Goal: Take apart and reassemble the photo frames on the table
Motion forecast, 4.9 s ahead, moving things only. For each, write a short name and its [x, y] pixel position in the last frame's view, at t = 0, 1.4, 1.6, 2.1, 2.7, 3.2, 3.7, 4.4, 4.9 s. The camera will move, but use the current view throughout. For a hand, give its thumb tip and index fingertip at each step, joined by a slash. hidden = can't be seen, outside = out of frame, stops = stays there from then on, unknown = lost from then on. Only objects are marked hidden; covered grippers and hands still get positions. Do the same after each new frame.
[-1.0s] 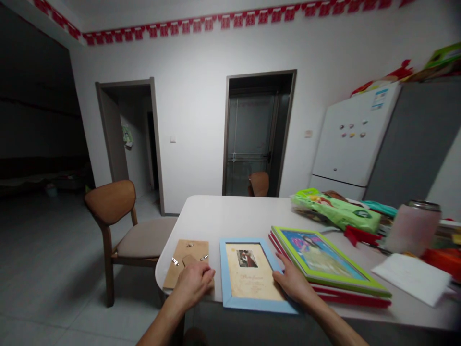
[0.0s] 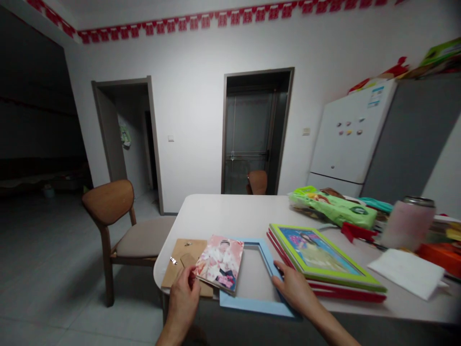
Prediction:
brown backing board with stand: [187, 263] [187, 263] [187, 263] [187, 263] [193, 260] [248, 270] stops
pink photo with cream printed back: [220, 262] [257, 264] [250, 268] [248, 271] [250, 269] hidden hidden hidden hidden
left hand: [195, 275]/[197, 267] [229, 278]/[222, 259] [236, 300]/[233, 275] [231, 304]/[229, 275] [181, 289]/[187, 267] [245, 296]/[243, 284] [251, 318]/[245, 292] [247, 318]/[240, 282] [246, 316]/[241, 284]
right hand: [276, 274]/[271, 262] [268, 256]/[260, 243] [264, 257]/[255, 249] [254, 260]/[256, 254] [207, 279]/[200, 260] [270, 288]/[262, 276] [265, 267]/[258, 262] [261, 293]/[248, 289] [256, 299]/[243, 289]

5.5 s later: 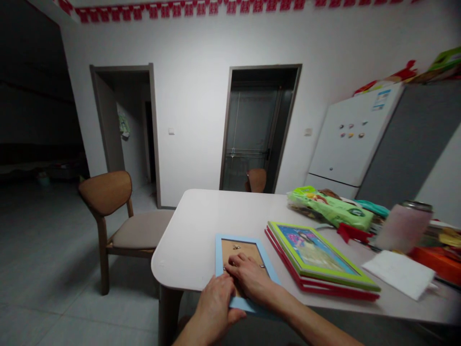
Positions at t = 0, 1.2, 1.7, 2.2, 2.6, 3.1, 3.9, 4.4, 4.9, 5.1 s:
light blue photo frame: [246, 269] [248, 272] [297, 230] [314, 244] [284, 235] [236, 214] [242, 218] [242, 218] [242, 226] [252, 237]
pink photo with cream printed back: hidden hidden [299, 229] [315, 241] [285, 234] [236, 213] hidden hidden [242, 224] [254, 233]
lime green photo frame: [315, 251] [315, 251] [315, 251] [315, 251] [284, 256] [236, 230] [236, 218] stops
red photo frame: [314, 287] [314, 287] [314, 287] [314, 287] [287, 268] [238, 237] stops
left hand: [244, 319]/[241, 288] [248, 321]/[252, 286] [287, 238]/[266, 222] [306, 266]/[297, 247] [267, 261]/[265, 243] [222, 239]/[223, 225] [268, 204]/[243, 184] [221, 190]/[241, 216] [235, 233]/[239, 235] [251, 243]/[250, 238]
right hand: [231, 278]/[228, 276] [280, 245]/[277, 250] [317, 238]/[305, 231] [343, 247]/[337, 244] [307, 246]/[304, 251] [256, 218]/[255, 217] [272, 205]/[275, 183] [258, 196]/[249, 221] [238, 246]/[234, 239] [253, 246]/[250, 228]

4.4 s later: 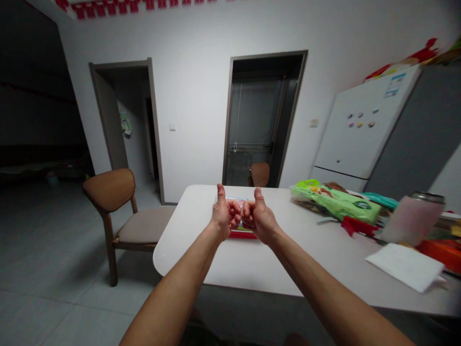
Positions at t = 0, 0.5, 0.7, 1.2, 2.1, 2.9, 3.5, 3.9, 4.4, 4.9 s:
light blue photo frame: [236, 210] [240, 219] [249, 230] [257, 275] [248, 273] [242, 272] [243, 268] [240, 266] [242, 267] [246, 270]
brown backing board with stand: hidden hidden hidden [257, 274] [248, 273] [241, 272] [242, 267] [239, 265] [241, 268] [197, 250]
pink photo with cream printed back: hidden [240, 218] [251, 227] hidden hidden hidden hidden hidden hidden [245, 265]
left hand: [217, 184]/[237, 210] [234, 226]/[238, 229] [248, 236]/[248, 231] [287, 323]/[285, 296] [229, 283]/[220, 257] [220, 279]/[216, 254] [219, 272]/[216, 250] [219, 273]/[216, 250] [223, 270]/[216, 250] [186, 242]/[187, 244]
right hand: [254, 190]/[246, 214] [237, 240]/[233, 232] [251, 238]/[248, 222] [281, 270]/[268, 263] [264, 263]/[260, 258] [235, 245]/[231, 244] [223, 261]/[221, 261] [252, 296]/[243, 290] [250, 273]/[242, 260] [248, 249]/[246, 240]

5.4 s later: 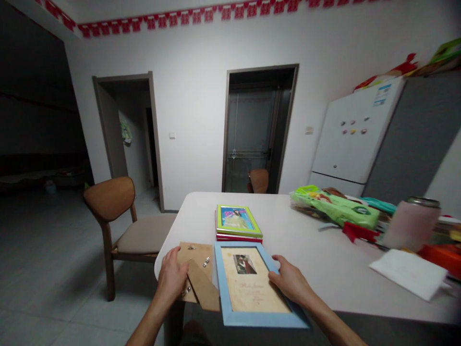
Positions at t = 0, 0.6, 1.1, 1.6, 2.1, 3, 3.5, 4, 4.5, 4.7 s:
light blue photo frame: [252, 279] [258, 276] [263, 283] [257, 283] [258, 282] [258, 282] [258, 282] [258, 282] [256, 281] [255, 278]
brown backing board with stand: [197, 272] [188, 272] [188, 272] [188, 272] [188, 272] [188, 272] [192, 269] [203, 263] [257, 279] [256, 279]
pink photo with cream printed back: [251, 277] [251, 268] [221, 274] [222, 274] [218, 241] [257, 278] [253, 277] [257, 279] hidden hidden
left hand: [188, 264]/[185, 249] [271, 297]/[270, 263] [205, 285]/[200, 271] [218, 310]/[217, 280] [211, 264]/[214, 250] [251, 320]/[245, 289] [187, 308]/[189, 272] [195, 289]/[196, 265] [256, 318]/[250, 285] [255, 314]/[251, 294]
right hand: [273, 272]/[272, 257] [275, 263]/[275, 244] [283, 269]/[280, 260] [278, 269]/[276, 263] [252, 270]/[244, 264] [269, 264]/[264, 261] [241, 268]/[239, 258] [224, 288]/[216, 261] [287, 309]/[275, 289] [284, 311]/[272, 291]

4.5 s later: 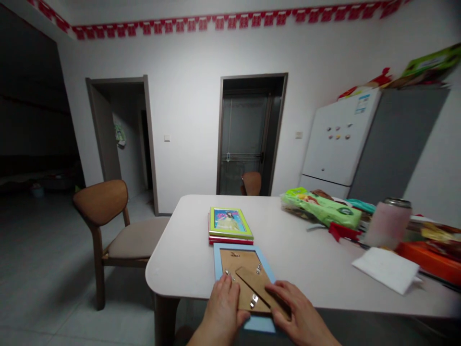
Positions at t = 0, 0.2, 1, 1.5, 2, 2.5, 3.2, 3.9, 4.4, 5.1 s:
light blue photo frame: [245, 281] [244, 279] [246, 280] [244, 280] [245, 281] [244, 280] [244, 282] [277, 259] [309, 258] [297, 260]
brown backing board with stand: [245, 279] [244, 278] [245, 279] [244, 278] [243, 273] [242, 273] [242, 280] [279, 256] hidden hidden
pink photo with cream printed back: hidden hidden hidden hidden hidden hidden hidden hidden [307, 257] [297, 259]
left hand: [245, 318]/[240, 286] [244, 315]/[241, 294] [247, 335]/[238, 297] [245, 334]/[237, 296] [245, 339]/[237, 294] [243, 340]/[237, 295] [239, 342]/[232, 293] [280, 296]/[274, 276] [290, 282]/[283, 260] [269, 281]/[263, 262]
right hand: [274, 308]/[263, 289] [272, 310]/[261, 291] [263, 276]/[257, 276] [261, 321]/[247, 312] [234, 280]/[228, 282] [231, 285]/[228, 285] [234, 250]/[236, 253] unknown

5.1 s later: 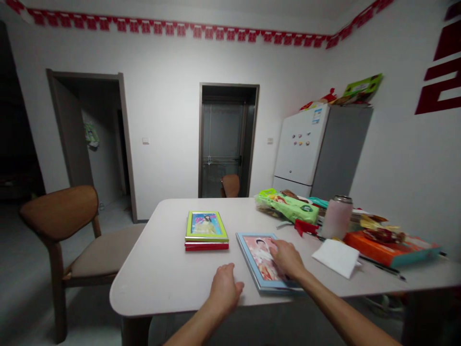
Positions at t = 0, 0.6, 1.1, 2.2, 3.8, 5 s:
lime green photo frame: [206, 226] [205, 240] [217, 274] [215, 288] [213, 291] [211, 291]
left hand: [240, 284]/[235, 265] [199, 248]/[202, 249] [220, 311]/[225, 278] [191, 301]/[187, 276] [187, 301]/[185, 274] [186, 300]/[185, 275]
right hand: [269, 248]/[266, 243] [209, 264]/[206, 256] [244, 256]/[241, 243] [229, 275]/[224, 274] [208, 272]/[201, 262] [210, 311]/[206, 305]

